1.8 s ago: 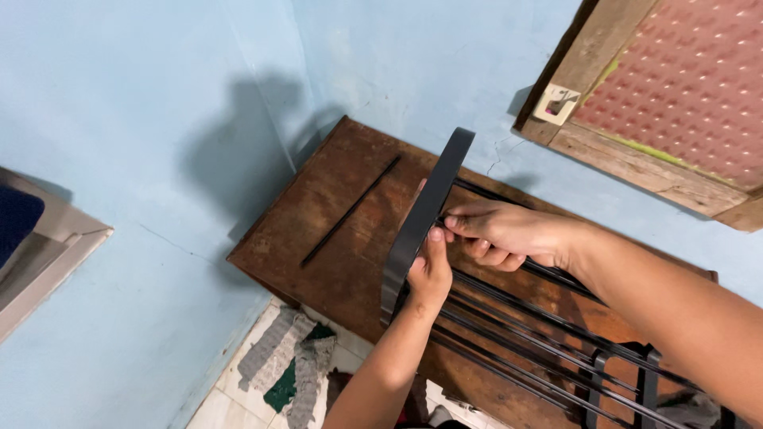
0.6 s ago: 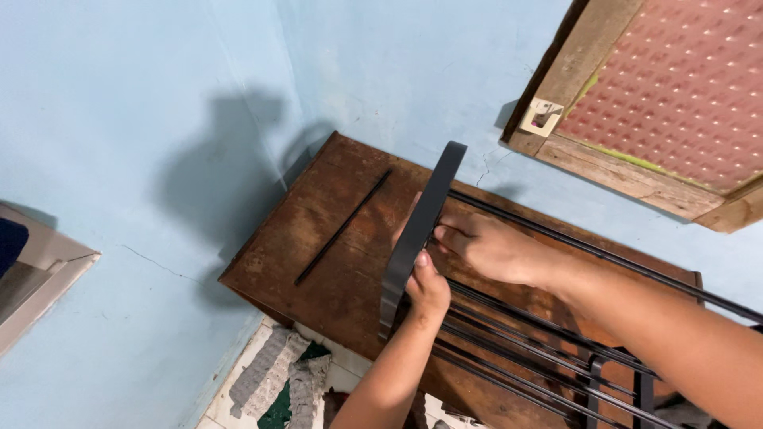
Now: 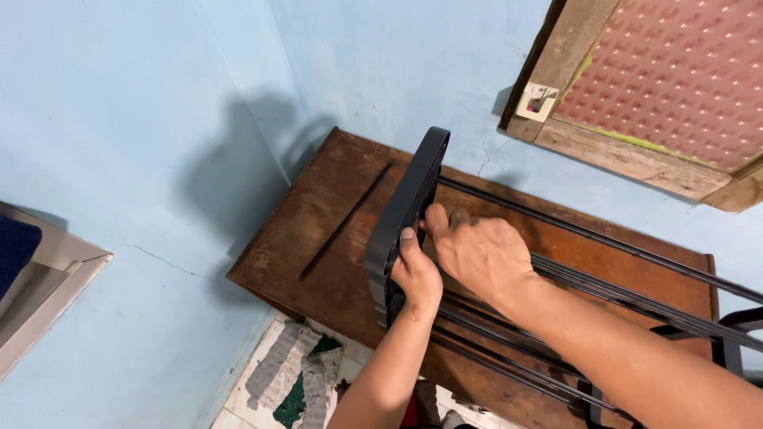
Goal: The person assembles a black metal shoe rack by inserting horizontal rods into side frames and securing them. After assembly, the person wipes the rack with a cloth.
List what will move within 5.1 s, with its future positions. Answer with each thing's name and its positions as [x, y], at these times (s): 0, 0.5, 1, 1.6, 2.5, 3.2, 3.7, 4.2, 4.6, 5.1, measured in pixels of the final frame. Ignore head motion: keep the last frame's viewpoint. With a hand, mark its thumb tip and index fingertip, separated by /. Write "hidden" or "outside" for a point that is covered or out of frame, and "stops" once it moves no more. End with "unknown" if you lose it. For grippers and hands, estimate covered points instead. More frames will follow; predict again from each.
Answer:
black metal shoe rack: [560, 316] [560, 314] [561, 318] [558, 307] [579, 305] [530, 304] stops
black metal rod: [602, 286] [601, 280] [602, 287] [600, 282] [623, 293] [615, 256] stops
left hand: [409, 232]/[413, 215] [411, 231]/[419, 217] [413, 234]/[419, 217] [413, 225]/[418, 211] [431, 247]/[423, 214] [396, 322]/[404, 307] [290, 325]/[297, 315] [271, 282]/[279, 277] [286, 261]/[292, 259] [286, 268]/[293, 264]
right hand: [437, 230]/[452, 224] [428, 224]/[444, 216] [431, 224]/[443, 230] [453, 228]/[455, 214] [475, 245]/[468, 211] [479, 350]/[485, 330] [343, 349]/[344, 340] [306, 290]/[311, 284] [301, 263]/[319, 253] [301, 270]/[308, 270]

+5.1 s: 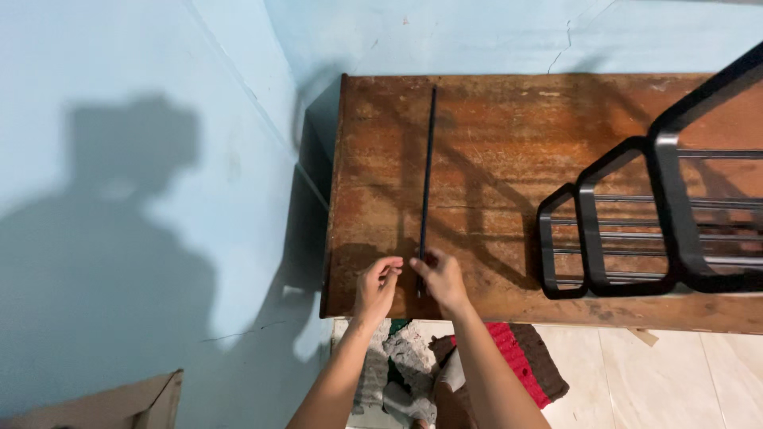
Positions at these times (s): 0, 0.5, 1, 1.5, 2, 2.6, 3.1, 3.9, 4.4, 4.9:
black metal shoe rack: [680, 209] [680, 209] [680, 209] [680, 209] [680, 209] [680, 209] [680, 209] outside outside outside
black metal rod: [427, 191] [439, 230] [743, 340] outside outside outside outside outside outside outside
left hand: [396, 267]/[400, 259] [450, 275]/[453, 249] [655, 396]/[661, 375] [726, 428]/[725, 407] [714, 307]/[704, 284] outside outside outside outside outside
right hand: [414, 261]/[416, 258] [454, 347]/[458, 334] [646, 398]/[640, 373] outside outside outside outside outside outside outside

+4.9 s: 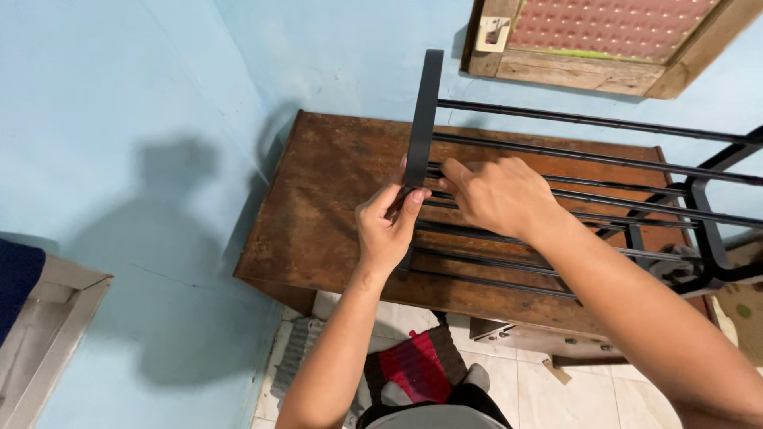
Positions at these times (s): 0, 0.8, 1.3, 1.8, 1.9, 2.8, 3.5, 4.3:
black metal shoe rack: [572, 203] [576, 204] [578, 202] [581, 203] [580, 207] [580, 219] [586, 218] [574, 229]
black metal rod: [602, 158] [602, 158] [602, 158] [602, 158] [602, 158] [625, 159] stops
left hand: [419, 192]/[407, 160] [409, 154]/[416, 123] [405, 154]/[414, 125] [413, 143]/[423, 127] [411, 136]/[426, 129] [430, 115]/[446, 127] [425, 94]/[426, 89] [425, 82]/[451, 88]
right hand: [448, 186]/[459, 174] [440, 168]/[463, 192] [441, 173]/[445, 178] [456, 148]/[457, 149] [481, 125]/[481, 127] [465, 155]/[473, 170] [485, 80]/[489, 73] [454, 102]/[448, 111]

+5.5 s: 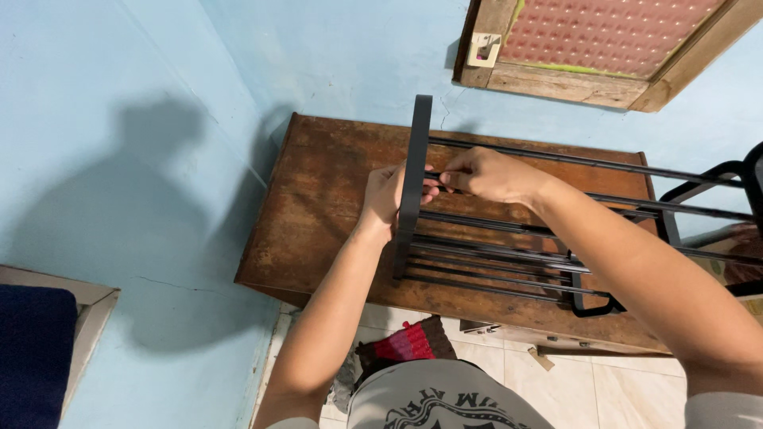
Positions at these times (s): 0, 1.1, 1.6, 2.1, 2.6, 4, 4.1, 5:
black metal shoe rack: [560, 232] [560, 227] [553, 227] [554, 231] [555, 230] [535, 212] [535, 212] [545, 204]
black metal rod: [572, 234] [594, 234] [586, 232] [588, 240] [595, 239] [578, 220] [578, 220] [605, 228]
left hand: [413, 156]/[428, 167] [402, 166]/[423, 181] [404, 173]/[424, 171] [399, 174]/[429, 184] [400, 178]/[426, 187] [687, 279]/[695, 248] [732, 272]/[732, 235] [744, 250]/[751, 246]
right hand: [442, 178]/[444, 186] [439, 208]/[442, 214] [430, 218]/[430, 220] [435, 216]/[439, 223] [437, 220]/[443, 221] outside outside outside

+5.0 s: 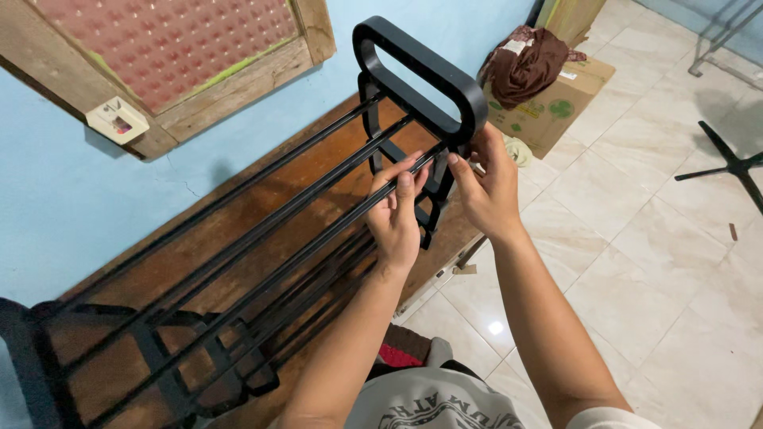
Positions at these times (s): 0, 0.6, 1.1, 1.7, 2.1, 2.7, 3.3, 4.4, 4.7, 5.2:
black metal shoe rack: [268, 256] [268, 260] [264, 268] [276, 258] [287, 255] [288, 253] [290, 252] [296, 246] [299, 253] [310, 220]
black metal rod: [280, 274] [284, 273] [297, 253] stops
black metal rod: [250, 238] [250, 238] [250, 238] [248, 236] [262, 231] [263, 225] [260, 219] [251, 206] stops
left hand: [405, 177]/[412, 164] [402, 174]/[404, 166] [442, 224]/[443, 220] [384, 147]/[381, 117] [381, 148]/[388, 118] [380, 147]/[390, 133] [384, 135]/[397, 110] [380, 125]/[380, 117] [367, 107]/[373, 110] [359, 100]/[371, 88]
right hand: [454, 156]/[467, 120] [450, 161]/[460, 126] [457, 171]/[458, 125] [423, 111]/[411, 99] [418, 113]/[407, 96] [423, 110]/[410, 90] [420, 110]/[408, 92] [430, 97]/[409, 88] [452, 38]/[430, 42] [399, 42]/[383, 26]

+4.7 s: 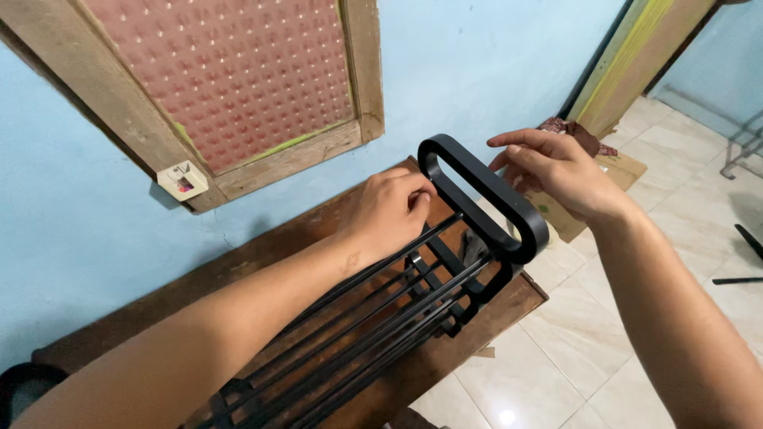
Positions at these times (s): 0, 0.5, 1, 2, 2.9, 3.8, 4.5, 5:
black metal shoe rack: [334, 322] [348, 287] [349, 294] [321, 309] [303, 322] [301, 319] [301, 316] [324, 308]
black metal rod: [358, 352] [358, 352] [358, 352] [321, 337] [322, 349] [323, 349] [331, 337] [331, 337]
black metal rod: [316, 304] [316, 304] [316, 304] [316, 304] [316, 304] [316, 304] [291, 303] [303, 290]
left hand: [422, 198]/[426, 200] [415, 189]/[426, 178] [424, 191]/[425, 177] [474, 251]/[481, 229] [461, 250]/[453, 266] [461, 244]/[439, 273] [421, 203]/[413, 222] [435, 209]/[429, 232]
right hand: [510, 147]/[487, 146] [462, 150]/[446, 131] [481, 150]/[457, 143] [497, 267]/[489, 232] [478, 255]/[478, 245] [491, 219]/[480, 213] [488, 199]/[476, 192] [463, 197]/[458, 196]

